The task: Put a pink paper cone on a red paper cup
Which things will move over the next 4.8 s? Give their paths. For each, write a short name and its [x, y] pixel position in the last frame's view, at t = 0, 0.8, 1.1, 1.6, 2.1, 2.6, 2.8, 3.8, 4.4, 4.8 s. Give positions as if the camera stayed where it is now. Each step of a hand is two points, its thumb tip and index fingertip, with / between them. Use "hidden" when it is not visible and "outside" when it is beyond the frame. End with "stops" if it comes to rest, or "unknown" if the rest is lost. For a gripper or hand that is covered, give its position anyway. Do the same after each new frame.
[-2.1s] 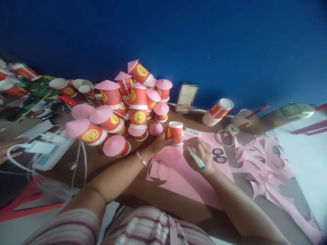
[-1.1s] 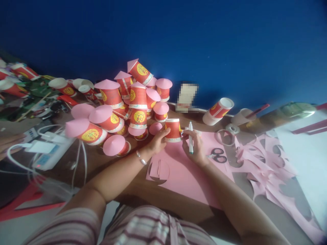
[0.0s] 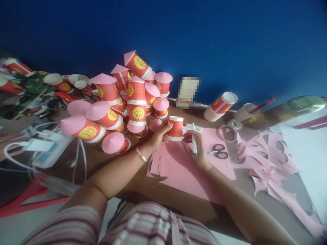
left hand: [172, 124]/[177, 122] [173, 126]/[180, 124] [174, 130]/[180, 126] [177, 132]/[181, 128] [174, 130]/[181, 126] [175, 129]/[181, 124] [173, 127]/[179, 124] stops

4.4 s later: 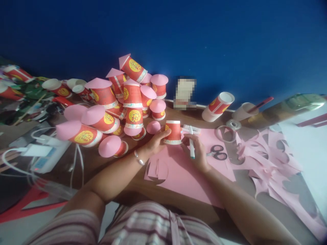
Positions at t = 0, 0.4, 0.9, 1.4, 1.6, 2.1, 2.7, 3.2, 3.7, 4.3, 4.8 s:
white craft knife with green end: [192, 143] [192, 144] [191, 144] [192, 145] [192, 144] [191, 144] [189, 145] [190, 145] [191, 162] [188, 163] [186, 159]
left hand: [170, 130]/[178, 127] [169, 128]/[177, 126] [170, 128]/[178, 128] [167, 126]/[173, 125] [166, 125]/[172, 125] [166, 124]/[176, 124] [171, 129]/[177, 129] [170, 129]/[175, 127] [170, 128]/[175, 127] stops
right hand: [183, 143]/[184, 136] [183, 144]/[184, 137] [182, 144]/[183, 137] [183, 144]/[184, 138] [183, 143]/[184, 137] [182, 143]/[183, 138] [181, 146]/[181, 139] [182, 145]/[183, 139] [182, 157]/[177, 148] [181, 156]/[177, 152] [179, 157]/[176, 149]

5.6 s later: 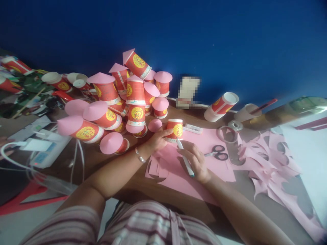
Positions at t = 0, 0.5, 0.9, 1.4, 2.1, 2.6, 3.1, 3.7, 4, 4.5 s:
white craft knife with green end: [186, 159] [192, 157] [203, 158] [199, 150] [199, 158] [197, 157] stops
left hand: [173, 129]/[178, 127] [176, 135]/[179, 130] [177, 135]/[180, 129] [179, 137]/[182, 132] [182, 141]/[182, 136] [182, 143]/[182, 134] stops
right hand: [179, 157]/[177, 150] [184, 156]/[183, 146] [191, 150]/[188, 146] [186, 141]/[188, 140] [186, 146]/[186, 146] [185, 146]/[184, 146] [185, 144]/[183, 145] [187, 144]/[185, 146] [185, 145]/[184, 146] [185, 146]/[184, 148]

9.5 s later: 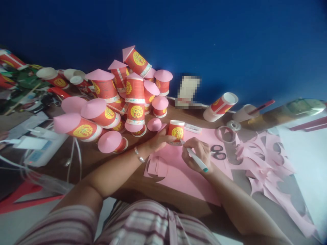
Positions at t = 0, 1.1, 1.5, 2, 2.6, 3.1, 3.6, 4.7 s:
white craft knife with green end: [196, 158] [193, 159] [194, 158] [192, 158] [194, 160] [186, 148] [189, 146] [199, 154]
left hand: [179, 138]/[181, 134] [179, 139]/[180, 134] [180, 139]/[180, 133] [179, 140]/[179, 133] [178, 137]/[181, 130] [178, 135]/[178, 127] [174, 132]/[180, 123] [182, 138]/[179, 125]
right hand: [186, 146]/[185, 148] [184, 147]/[182, 148] [184, 146]/[182, 147] [184, 145]/[181, 146] [183, 148]/[181, 146] [181, 143]/[180, 138] [187, 141]/[183, 136] [188, 142]/[185, 135]

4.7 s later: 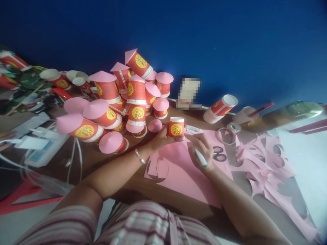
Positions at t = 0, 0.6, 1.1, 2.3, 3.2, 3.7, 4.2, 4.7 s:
white craft knife with green end: [199, 154] [192, 154] [191, 154] [192, 155] [192, 154] [195, 155] [194, 153] [193, 156]
left hand: [182, 139]/[179, 126] [185, 141]/[180, 129] [185, 140]/[179, 128] [186, 142]/[180, 129] [186, 142]/[181, 130] stops
right hand: [189, 143]/[186, 136] [185, 145]/[184, 143] [183, 146]/[182, 144] [183, 146]/[183, 145] [184, 145]/[183, 143] [187, 143]/[186, 143] [186, 143]/[184, 143] [185, 145]/[184, 145]

